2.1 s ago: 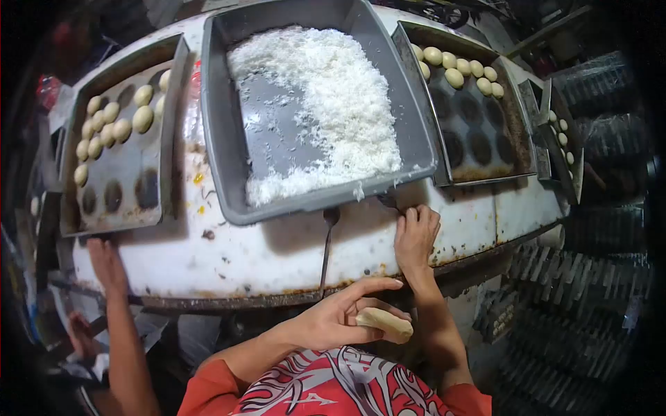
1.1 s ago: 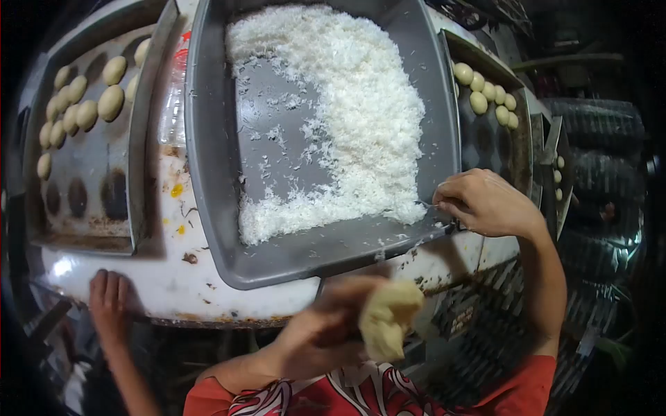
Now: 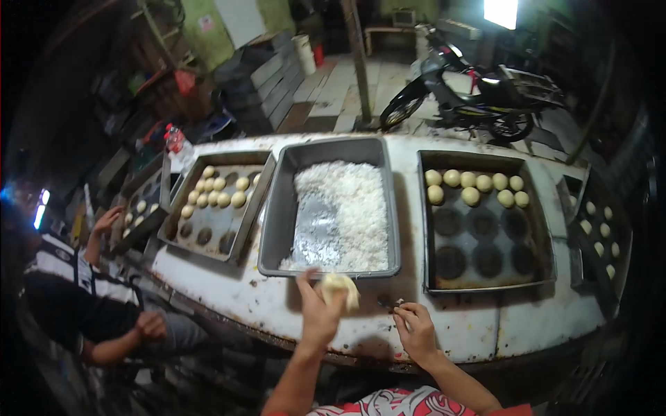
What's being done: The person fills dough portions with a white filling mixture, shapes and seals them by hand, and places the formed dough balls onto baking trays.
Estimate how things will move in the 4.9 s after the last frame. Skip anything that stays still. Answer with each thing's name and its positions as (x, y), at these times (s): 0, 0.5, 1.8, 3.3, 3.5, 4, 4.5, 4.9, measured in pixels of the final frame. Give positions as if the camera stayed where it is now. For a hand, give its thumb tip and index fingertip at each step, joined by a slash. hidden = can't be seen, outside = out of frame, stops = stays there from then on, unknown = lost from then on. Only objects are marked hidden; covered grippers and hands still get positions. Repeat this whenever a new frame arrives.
small metal spoon: (395, 306) (398, 312) (398, 312) (398, 312) (390, 305) (357, 248) (365, 265) (352, 247)
pale dough ball: (339, 290) (442, 371) (562, 293) (619, 233) stops
pale dough ball: (506, 198) (506, 198) (505, 198) outside (397, 414) (397, 308) (293, 269) (341, 246)
left hand: (345, 290)/(319, 266) (439, 363)/(445, 351) (516, 205)/(511, 194) outside outside/(396, 412) (400, 332)/(387, 304) (273, 265)/(271, 246) (323, 242)/(314, 230)
right hand: (398, 315)/(400, 304) (445, 390)/(452, 384) (560, 284)/(562, 282) (428, 357)/(429, 353) (399, 315)/(405, 308) (366, 256)/(365, 252) (367, 251)/(369, 251) (347, 254)/(341, 240)

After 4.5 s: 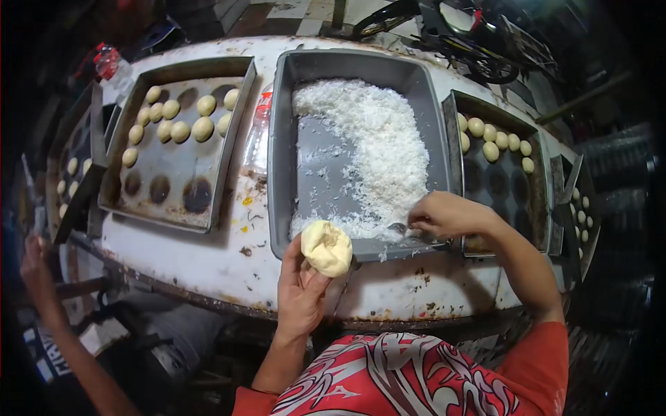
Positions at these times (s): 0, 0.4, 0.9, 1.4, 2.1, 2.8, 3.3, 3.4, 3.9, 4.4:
small metal spoon: (404, 228) (416, 222) (421, 273) (427, 278) stops
pale dough ball: (327, 248) (401, 218) (396, 297) (459, 345) (542, 273) (580, 240) (603, 216) (611, 185) (581, 181) (580, 179)
pale dough ball: (490, 151) (490, 151) (490, 151) (490, 151) (490, 151) (490, 151) (494, 167) (509, 219) (495, 320) (471, 367)
left hand: (327, 269)/(303, 227) (405, 230)/(377, 204) (396, 307)/(387, 297) (463, 349)/(467, 336) (540, 274)/(545, 263) (514, 172)/(509, 163) (522, 174)/(525, 171) (540, 221)/(538, 210) (517, 328)/(515, 308) (486, 390)/(483, 369)
right hand: (423, 220)/(420, 217) (432, 245)/(430, 229) (446, 285)/(447, 279) (468, 360)/(470, 351) (550, 272)/(549, 269) (539, 277)/(539, 274) (612, 223)/(613, 216) (617, 191)/(619, 186) (598, 177)/(592, 174) (489, 349)/(478, 344)

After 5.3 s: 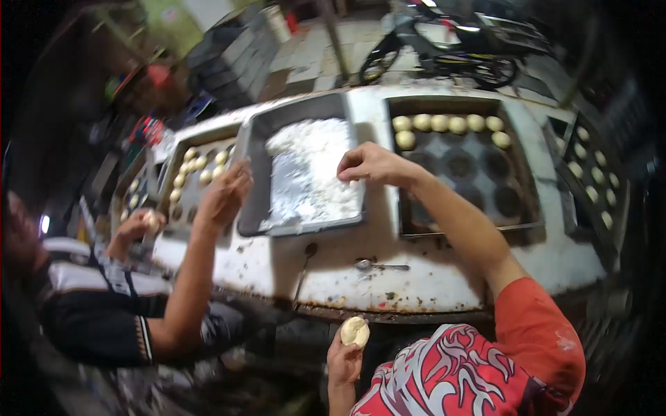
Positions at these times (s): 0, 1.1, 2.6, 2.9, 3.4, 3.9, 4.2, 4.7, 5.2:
small metal spoon: (379, 265) (379, 265) (379, 265) (379, 265) (379, 265) (379, 265) (379, 265) (369, 258) (294, 185)
pale dough ball: (355, 332) (505, 274) (437, 295) (444, 300) (482, 305) (484, 311) (479, 301) (340, 355) (311, 302)
left hand: (355, 342)/(353, 317) (527, 269)/(518, 254) (445, 295)/(445, 274) (454, 300)/(454, 279) (493, 305)/(494, 285) (501, 310)/(493, 292) (496, 302)/(485, 285) (335, 366)/(326, 349) (288, 322)/(296, 286)
right hand: (342, 175)/(342, 176) (590, 163)/(589, 164) (516, 169)/(516, 165) (545, 176)/(548, 169) (615, 199)/(616, 201) (600, 212)/(602, 214) (563, 239)/(560, 235) (374, 264)/(372, 259) (301, 175)/(299, 175)

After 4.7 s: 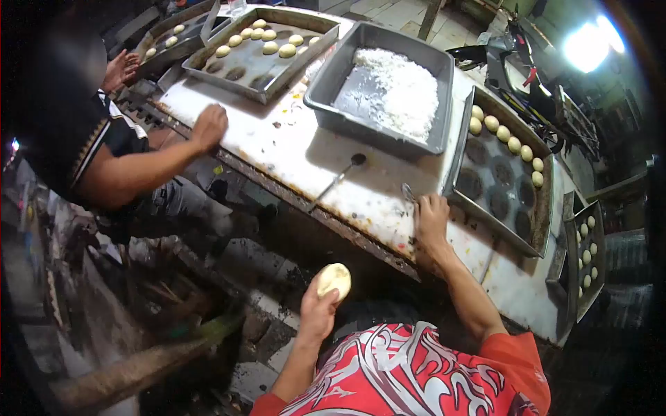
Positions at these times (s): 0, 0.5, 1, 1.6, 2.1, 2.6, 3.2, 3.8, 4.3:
small metal spoon: (411, 197) (378, 95) (420, 137) (431, 146) (396, 125) (436, 116) (424, 132) (425, 182) (471, 215)
pale dough ball: (334, 282) (360, 196) (356, 136) (347, 94) (349, 130) (377, 92) (406, 118) (405, 215) (500, 284)
left hand: (337, 290)/(331, 268) (351, 206)/(362, 176) (360, 129)/(357, 125) (343, 85)/(345, 78) (344, 134)/(352, 106) (382, 90)/(379, 79) (406, 104)/(397, 94) (412, 207)/(406, 186) (506, 282)/(507, 273)
right hand: (418, 203)/(420, 197) (395, 90)/(391, 89) (444, 131)/(443, 131) (437, 167)/(436, 147) (411, 123)/(411, 124) (449, 118)/(442, 119) (431, 157)/(430, 144) (436, 205)/(434, 200) (506, 298)/(514, 292)

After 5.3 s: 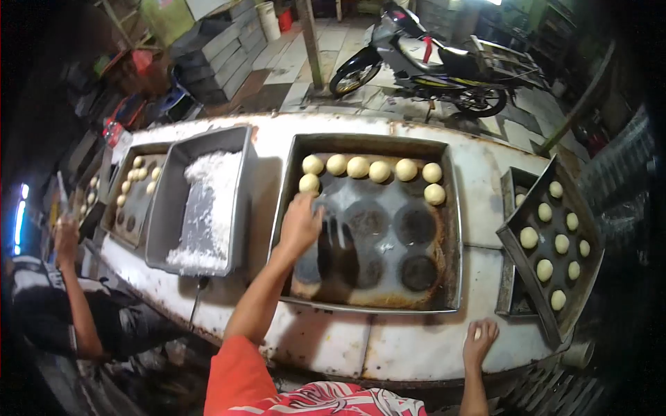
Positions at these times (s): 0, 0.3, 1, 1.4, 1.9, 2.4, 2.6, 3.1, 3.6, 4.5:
small metal spoon: (242, 340) (242, 340) (242, 340) (225, 306) (178, 291) (202, 294) (197, 289) (181, 272) (190, 252) (198, 285)
pale dough ball: (478, 333) (467, 319) (434, 278) stops
pale dough ball: (309, 185) (311, 174) (286, 377) (243, 376) (220, 320) (167, 310) (153, 297) (140, 270) (138, 273) (154, 233)
left hand: (321, 206)/(315, 191) (322, 178)/(317, 164) (287, 384)/(277, 368) (240, 390)/(236, 365) (213, 325)/(224, 309) (154, 314)/(172, 299) (142, 300)/(157, 283) (130, 266)/(140, 256) (128, 268)/(139, 259) (145, 229)/(146, 223)
right hand: (474, 323)/(477, 323) (452, 361)/(458, 351) (363, 321)/(361, 305) (237, 321)/(239, 315) (197, 294)/(192, 289) (215, 298)/(220, 293) (208, 292)/(214, 287) (188, 285)/(185, 274) (195, 253)/(197, 252) (202, 305)/(190, 287)

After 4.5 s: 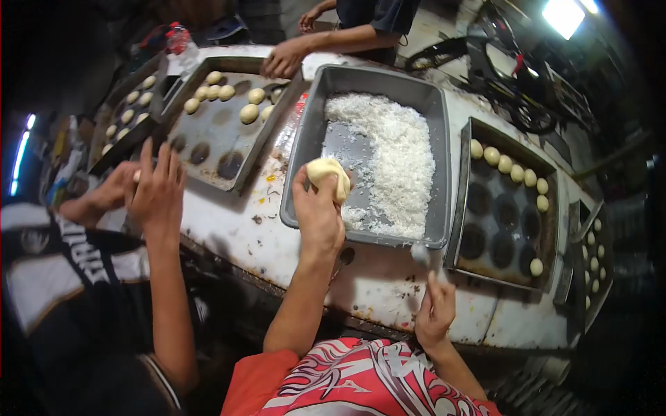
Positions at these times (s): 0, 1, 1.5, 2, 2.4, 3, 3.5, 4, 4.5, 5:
small metal spoon: (425, 260) (417, 279) (417, 279) (417, 279) (417, 279) (417, 279) (417, 279) (363, 199) (371, 213) (390, 185)
pale dough ball: (328, 178) (418, 386) (508, 361) (511, 327) (511, 297) (506, 251) stops
pale dough ball: (542, 203) (542, 203) (542, 203) (542, 203) (542, 204) (478, 238) (419, 354) (400, 285) (325, 265) (374, 183)
left hand: (329, 170)/(318, 160) (421, 390)/(430, 379) (521, 367)/(519, 355) (556, 322)/(563, 307) (549, 216)/(552, 205) (504, 251)/(499, 222) (430, 376)/(432, 348) (389, 317)/(392, 272) (307, 269)/(309, 240) (376, 183)/(375, 175)
right hand: (423, 285)/(426, 264) (428, 390)/(424, 382) (517, 367)/(520, 363) (531, 329)/(531, 327) (537, 326)/(539, 323) (513, 255)/(512, 244) (434, 299)/(431, 293) (391, 208)/(383, 202) (376, 210)/(378, 209) (410, 220)/(402, 198)

